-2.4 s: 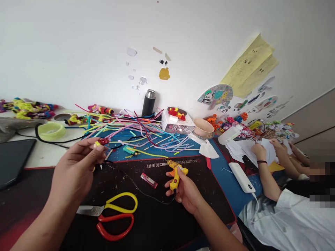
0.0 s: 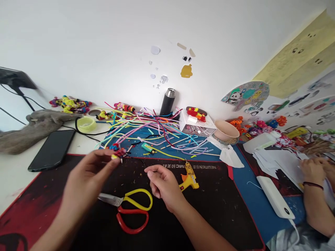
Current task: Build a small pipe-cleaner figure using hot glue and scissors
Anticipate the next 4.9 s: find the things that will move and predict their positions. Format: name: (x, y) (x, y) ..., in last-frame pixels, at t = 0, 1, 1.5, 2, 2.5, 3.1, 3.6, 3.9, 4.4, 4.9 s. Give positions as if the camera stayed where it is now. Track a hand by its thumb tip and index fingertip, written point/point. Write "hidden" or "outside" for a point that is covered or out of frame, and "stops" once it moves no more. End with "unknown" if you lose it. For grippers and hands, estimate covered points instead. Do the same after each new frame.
small red and yellow pipe-cleaner arm: (118, 154) (92, 164) (95, 166) (95, 166) (103, 162) (127, 145) (139, 140) (141, 140) (143, 144) (142, 149)
red pipe-cleaner figure with blue headdress: (113, 148) (104, 155) (106, 156) (110, 156) (118, 147) (141, 131) (153, 130) (156, 131) (156, 133) (152, 135)
left hand: (123, 159)/(117, 154) (93, 164)/(95, 168) (95, 167)/(98, 168) (95, 167)/(96, 166) (105, 163)/(102, 163) (130, 145)/(123, 145) (143, 141)/(136, 141) (145, 141)/(138, 141) (147, 144)/(138, 144) (146, 149)/(138, 149)
right hand: (145, 170)/(144, 173) (106, 162)/(112, 171) (106, 162)/(114, 170) (104, 162)/(114, 168) (118, 154)/(121, 161) (141, 137)/(140, 146) (152, 134)/(150, 145) (152, 135)/(151, 145) (154, 137)/(151, 146) (156, 137)/(151, 148)

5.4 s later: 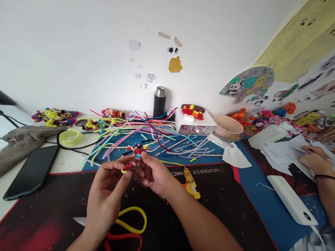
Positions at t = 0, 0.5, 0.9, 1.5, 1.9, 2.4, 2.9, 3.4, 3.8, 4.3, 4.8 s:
small red and yellow pipe-cleaner arm: (128, 167) (132, 165) (124, 156) (106, 144) (97, 137) (119, 146) (127, 153) (129, 154) stops
red pipe-cleaner figure with blue headdress: (138, 150) (143, 148) (149, 146) (149, 145) (144, 149) (141, 151) (140, 151) stops
left hand: (131, 169)/(123, 168) (134, 168)/(127, 167) (127, 159)/(118, 157) unknown
right hand: (141, 151)/(139, 166) (141, 151)/(138, 161) (141, 154)/(145, 162) (140, 157)/(146, 159) (137, 160)/(143, 161) (134, 163)/(140, 165) (134, 163)/(138, 165) (132, 164)/(137, 164) (132, 165)/(136, 164) stops

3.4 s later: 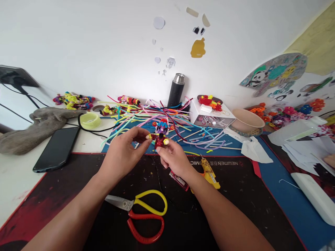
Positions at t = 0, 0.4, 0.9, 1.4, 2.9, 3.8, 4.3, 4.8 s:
small red and yellow pipe-cleaner arm: (151, 137) (151, 138) (152, 139) (152, 139) (153, 142) (152, 147) (149, 146) (148, 146)
red pipe-cleaner figure with blue headdress: (160, 136) (160, 136) (159, 137) (159, 137) (160, 138) (158, 143) (157, 140) (156, 140)
left hand: (152, 138)/(150, 137) (152, 139)/(150, 138) (152, 141)/(151, 140) (153, 142)/(152, 139) (155, 140)/(155, 140) (154, 144)/(156, 145) stops
right hand: (154, 147)/(157, 148) (154, 148)/(156, 148) (153, 150)/(156, 149) (153, 150)/(155, 148) (153, 154)/(157, 151) (149, 162)/(150, 155) (153, 158)/(150, 152) (150, 158)/(149, 155)

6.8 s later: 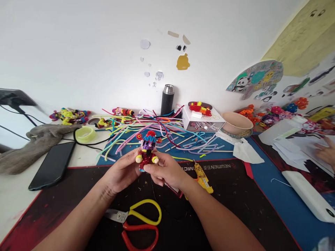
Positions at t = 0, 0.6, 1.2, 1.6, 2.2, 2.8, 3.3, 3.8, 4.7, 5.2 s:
small red and yellow pipe-cleaner arm: (139, 158) (143, 151) (146, 150) (146, 147) (141, 143) (136, 140) (137, 141) (142, 145) (144, 146) (148, 147)
red pipe-cleaner figure with blue headdress: (148, 151) (145, 144) (144, 142) (140, 140) (135, 136) (129, 134) (129, 135) (136, 137) (138, 138) (145, 140)
left hand: (142, 154)/(149, 152) (141, 148)/(143, 149) (142, 149)/(144, 147) (142, 146)/(139, 142) (137, 142)/(133, 138) (133, 140)/(128, 136) (134, 140)/(128, 137) (140, 142)/(135, 138) (141, 144)/(137, 140) (139, 143)/(143, 142)
right hand: (141, 168)/(144, 166) (148, 156)/(145, 159) (149, 154)/(147, 158) (148, 152)/(145, 154) (152, 147)/(148, 148) (150, 149)/(146, 150) (150, 150)/(146, 150) (151, 149)/(148, 141) (149, 150)/(145, 148) (147, 152)/(146, 153)

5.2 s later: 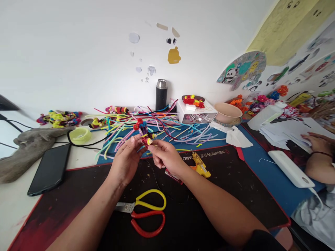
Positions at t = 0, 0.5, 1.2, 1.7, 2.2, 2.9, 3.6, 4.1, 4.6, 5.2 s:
red pipe-cleaner figure with blue headdress: (144, 135) (144, 135) (145, 136) (145, 136) (145, 136) (143, 137) (151, 133) stops
left hand: (139, 137)/(142, 136) (144, 141)/(142, 139) (145, 142)/(144, 139) (145, 142)/(144, 139) (143, 140)/(144, 139) (142, 140)/(144, 141) (150, 146)/(149, 141) (153, 146)/(151, 145) (152, 145)/(152, 142) (149, 144)/(152, 144)
right hand: (148, 145)/(146, 147) (146, 147)/(144, 147) (144, 150)/(145, 151) (144, 149)/(145, 151) (145, 149)/(145, 149) (144, 150)/(146, 151) (149, 144)/(156, 145) stops

